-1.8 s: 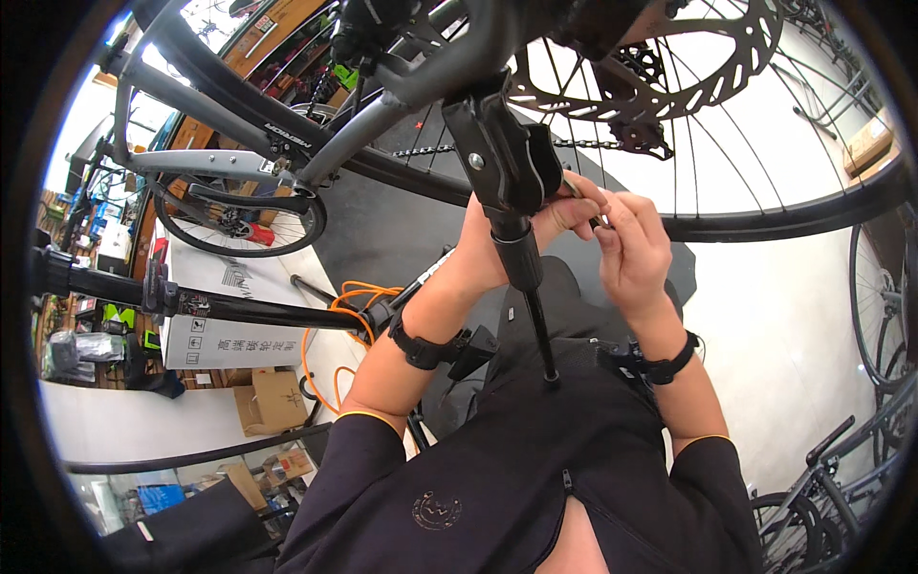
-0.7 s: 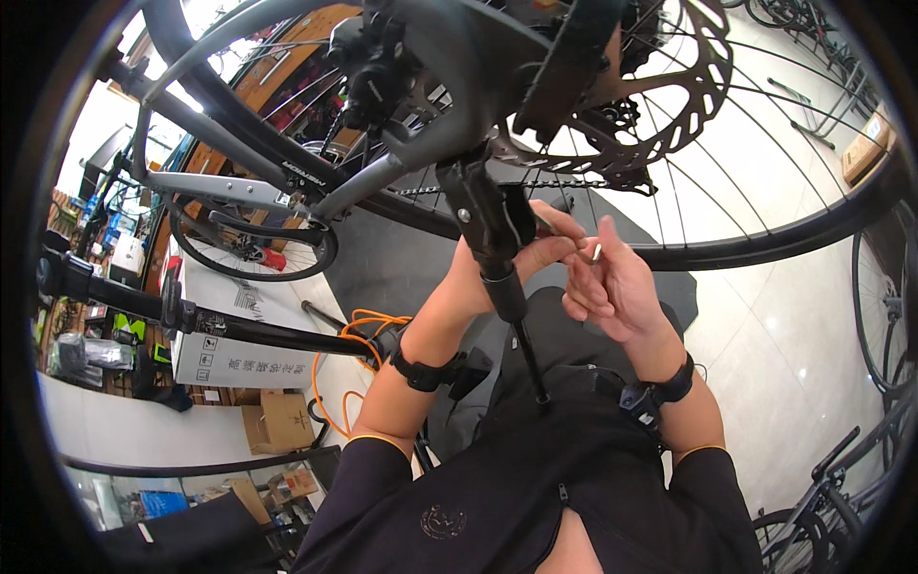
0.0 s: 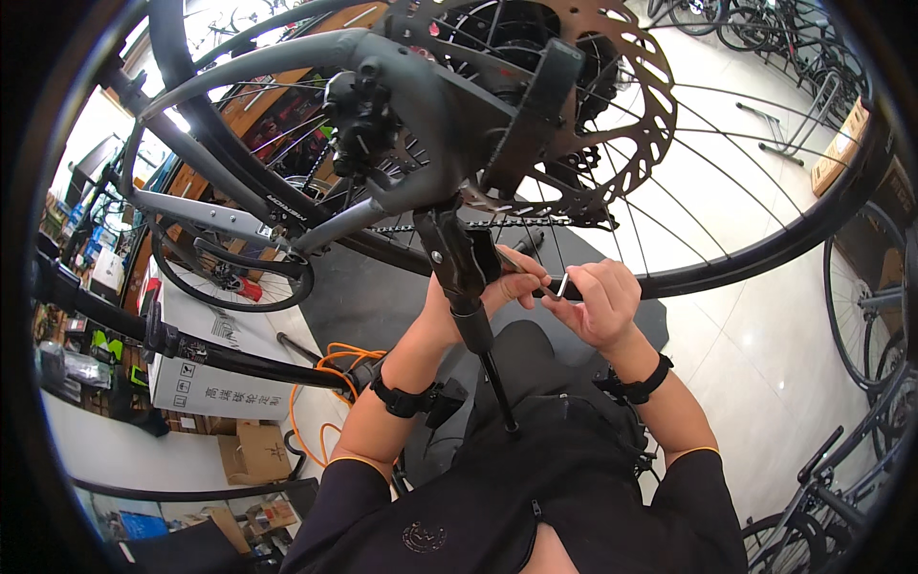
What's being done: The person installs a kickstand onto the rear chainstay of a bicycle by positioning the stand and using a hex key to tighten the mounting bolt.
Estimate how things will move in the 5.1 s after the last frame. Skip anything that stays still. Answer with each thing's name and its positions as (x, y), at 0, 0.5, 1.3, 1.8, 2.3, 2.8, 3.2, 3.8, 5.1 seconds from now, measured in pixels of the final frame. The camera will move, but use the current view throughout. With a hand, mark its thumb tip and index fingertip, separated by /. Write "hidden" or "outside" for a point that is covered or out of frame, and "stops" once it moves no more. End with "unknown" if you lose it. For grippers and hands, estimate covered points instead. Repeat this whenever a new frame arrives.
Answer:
silver L-shaped hex key: (519, 270) (527, 268) (539, 274) (543, 275) (527, 265) (510, 262) (501, 259) (486, 258) (489, 252)
left hand: (529, 279)/(535, 273) (533, 278)/(539, 270) (534, 280)/(538, 270) (537, 279)/(538, 267) (533, 271)/(539, 265) (526, 272)/(535, 269) (531, 271)/(542, 269) (523, 274)/(536, 271) (414, 314)/(464, 318)
right hand: (545, 296)/(576, 272) (559, 286)/(562, 281) (553, 291)/(550, 275) (570, 285)/(562, 327) (552, 311)/(566, 280) (584, 272)/(556, 293) (560, 261)/(539, 286) (540, 295)/(559, 270) (544, 318)/(562, 273)

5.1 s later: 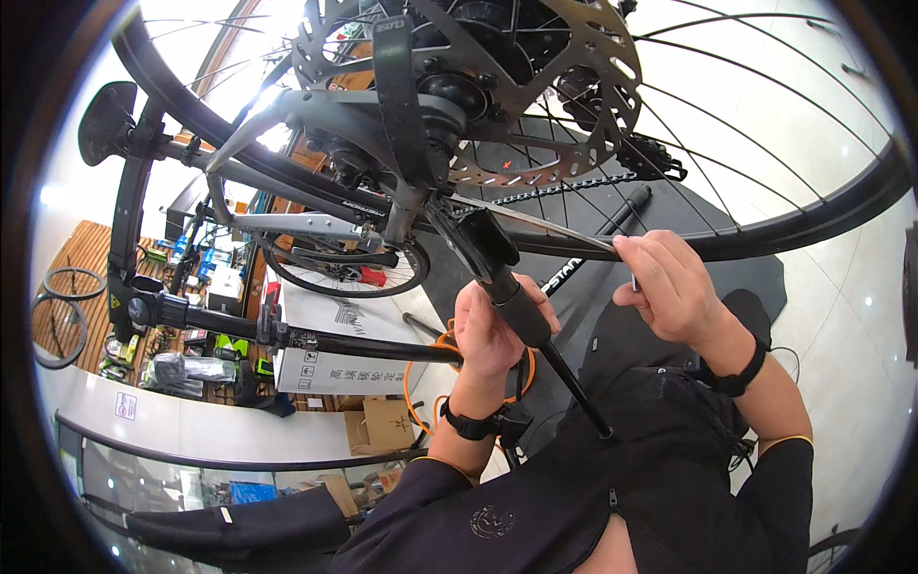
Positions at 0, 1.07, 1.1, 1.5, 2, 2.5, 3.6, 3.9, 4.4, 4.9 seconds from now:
silver L-shaped hex key: (542, 224) (539, 220) (538, 220) (525, 221) (530, 223) (542, 214) (528, 217) (524, 219) (517, 219) (525, 223)
left hand: (467, 295)/(528, 293) (501, 332)/(528, 293) (502, 332)/(529, 293) (503, 326)/(528, 289) (501, 330)/(520, 283) (501, 332)/(523, 283) (489, 325)/(516, 291) (448, 299)/(522, 263) (427, 257)/(507, 267) (441, 248)/(515, 260)
right hand: (611, 289)/(624, 237) (623, 242)/(612, 250) (615, 252)/(611, 250) (562, 237)/(582, 240) (562, 239)/(585, 257) (573, 233)/(596, 244) (595, 221)/(589, 244) (593, 241)/(591, 247) (575, 239)/(576, 254) (594, 213)/(596, 254)

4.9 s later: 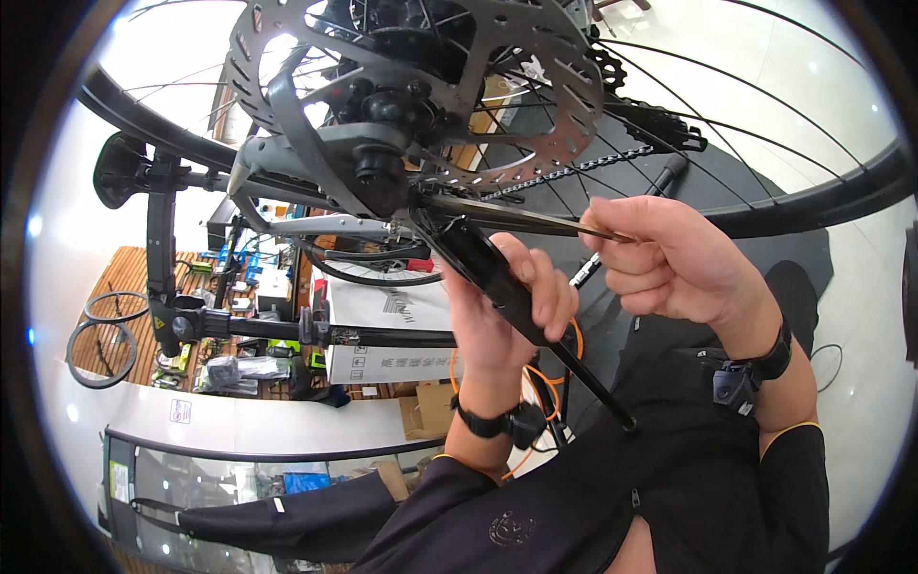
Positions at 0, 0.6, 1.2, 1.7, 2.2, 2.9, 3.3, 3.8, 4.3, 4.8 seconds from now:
silver L-shaped hex key: (528, 217) (565, 213) (561, 201) (566, 200) (567, 202) (566, 204) (595, 197) (611, 208) (593, 205) (587, 207)
left hand: (446, 251)/(523, 256) (608, 236)/(611, 220) (614, 234)/(617, 215) (609, 229)/(619, 213) (606, 230)/(620, 220) (603, 222)/(622, 219) (610, 218)/(627, 215) (633, 235)/(649, 233) (612, 227)/(633, 222) (595, 221)/(616, 214)
right hand: (604, 198)/(610, 244) (642, 280)/(651, 231) (642, 284)/(656, 229) (654, 192)/(630, 216) (651, 247)/(650, 260) (644, 289)/(672, 236) (676, 274)/(674, 230) (677, 271)/(670, 236) (672, 253)/(657, 230) (695, 244)/(651, 230)

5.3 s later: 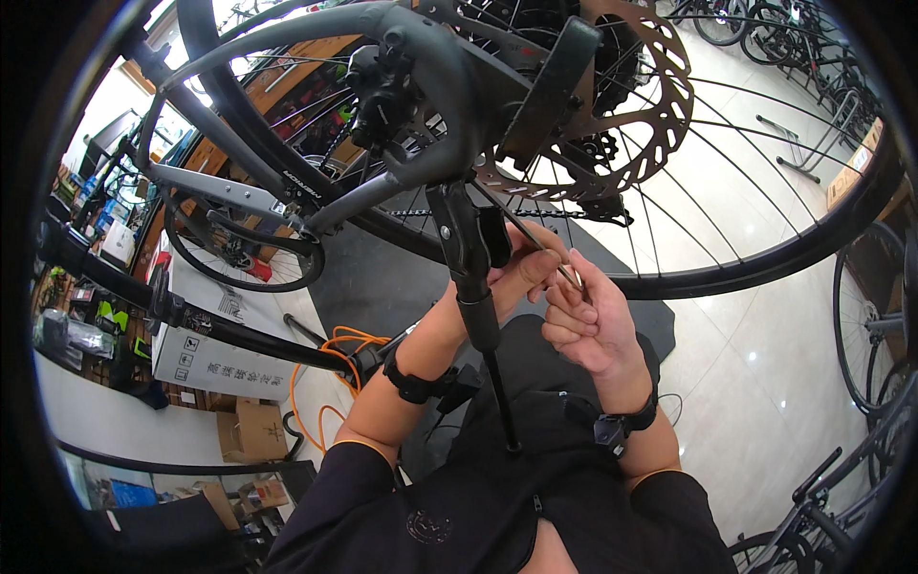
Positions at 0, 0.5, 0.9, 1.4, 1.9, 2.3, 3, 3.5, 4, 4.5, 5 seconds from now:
silver L-shaped hex key: (534, 238) (531, 239) (536, 235) (541, 242) (543, 230) (545, 239) (536, 243) (551, 228) (529, 230) stops
right hand: (585, 250)/(581, 294) (568, 279)/(580, 263) (593, 282)/(566, 314) (564, 322)/(584, 289) (587, 302)/(604, 312) (594, 299)/(598, 297) (613, 319)/(582, 274) (621, 294)/(591, 270) (598, 256)/(579, 287) (575, 281)/(597, 273) (567, 298)/(563, 311)

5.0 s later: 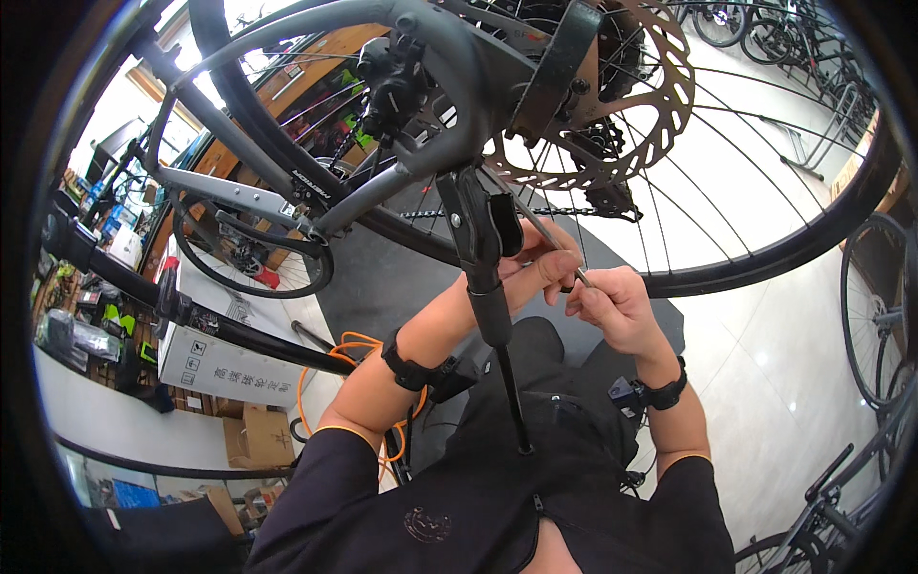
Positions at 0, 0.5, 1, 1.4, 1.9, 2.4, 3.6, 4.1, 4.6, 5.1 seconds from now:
silver L-shaped hex key: (541, 230) (547, 232) (557, 232) (552, 232) (580, 291) (642, 323) (622, 285) (594, 313) (589, 313) (656, 216)
left hand: (571, 256)/(577, 263) (582, 257)/(593, 268) (580, 264)/(593, 265) (587, 267)/(596, 264) (589, 307)/(600, 300) (478, 293)/(484, 276) (472, 268)/(453, 232) (482, 269)/(499, 236) (479, 268)/(499, 234) (475, 266)/(504, 237)
right hand: (578, 293)/(574, 308) (601, 281)/(567, 302) (608, 283)/(571, 300) (609, 275)/(585, 322) (582, 310)/(579, 310) (583, 258)/(593, 251) (581, 243)/(564, 223) (569, 260)/(547, 229) (548, 257)/(545, 229) (617, 192)/(589, 192)

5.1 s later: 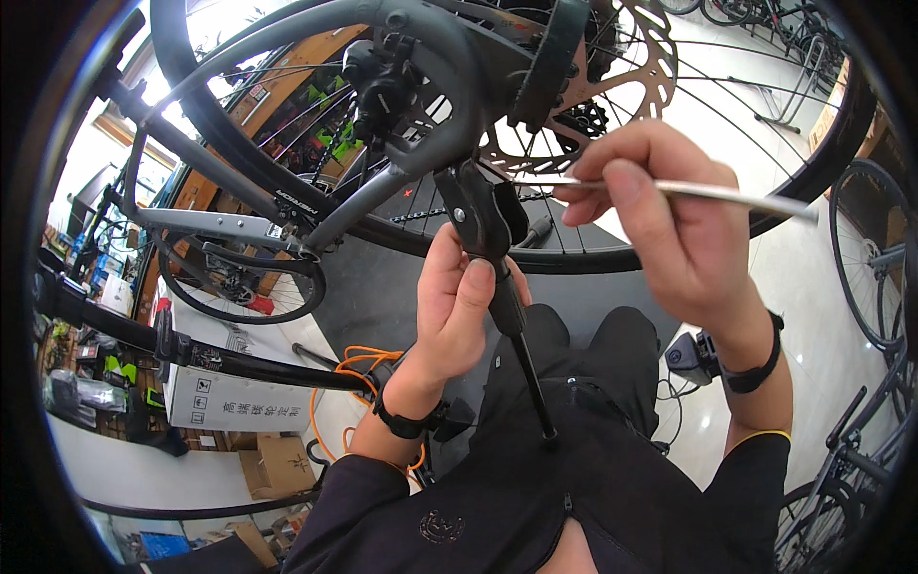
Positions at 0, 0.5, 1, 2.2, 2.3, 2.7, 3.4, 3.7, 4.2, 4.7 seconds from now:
silver L-shaped hex key: (657, 187) (653, 142) (665, 172) (599, 293) (603, 294) (664, 214) (656, 135) (735, 124) (603, 251) (592, 266)
right hand: (617, 168)/(586, 170) (629, 128)/(588, 145) (632, 159)/(600, 160) (561, 259)/(556, 225) (563, 257)/(558, 225) (621, 194)/(571, 194) (663, 113)/(628, 119) (783, 116)/(747, 101) (581, 301)/(622, 257) (577, 300)/(621, 266)

